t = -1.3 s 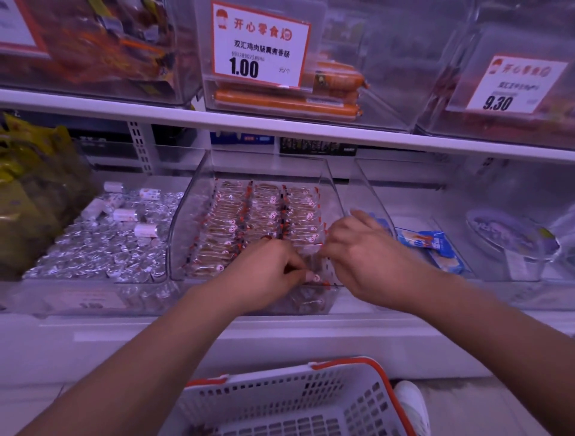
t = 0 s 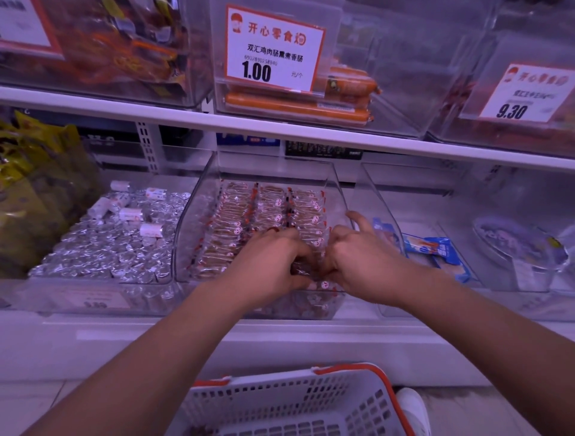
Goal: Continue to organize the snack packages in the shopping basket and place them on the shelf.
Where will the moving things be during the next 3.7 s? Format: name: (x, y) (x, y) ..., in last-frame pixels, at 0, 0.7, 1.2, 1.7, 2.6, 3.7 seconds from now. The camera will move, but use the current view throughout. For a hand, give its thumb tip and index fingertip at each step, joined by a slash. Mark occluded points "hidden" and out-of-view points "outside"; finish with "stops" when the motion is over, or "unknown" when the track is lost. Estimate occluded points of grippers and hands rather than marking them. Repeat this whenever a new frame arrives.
small clear-wrapped brown snack: hidden hidden outside outside outside (219, 170)
small clear-wrapped brown snack: (199, 432) (199, 432) (199, 432) (199, 432) (248, 432) (228, 172)
left hand: (317, 285)/(318, 261) (333, 285)/(336, 266) (294, 315)/(309, 274) outside outside/(240, 435) (179, 238)/(181, 214)
right hand: (329, 270)/(320, 270) (370, 284)/(351, 272) (320, 391)/(309, 396) outside outside (229, 174)/(234, 171)

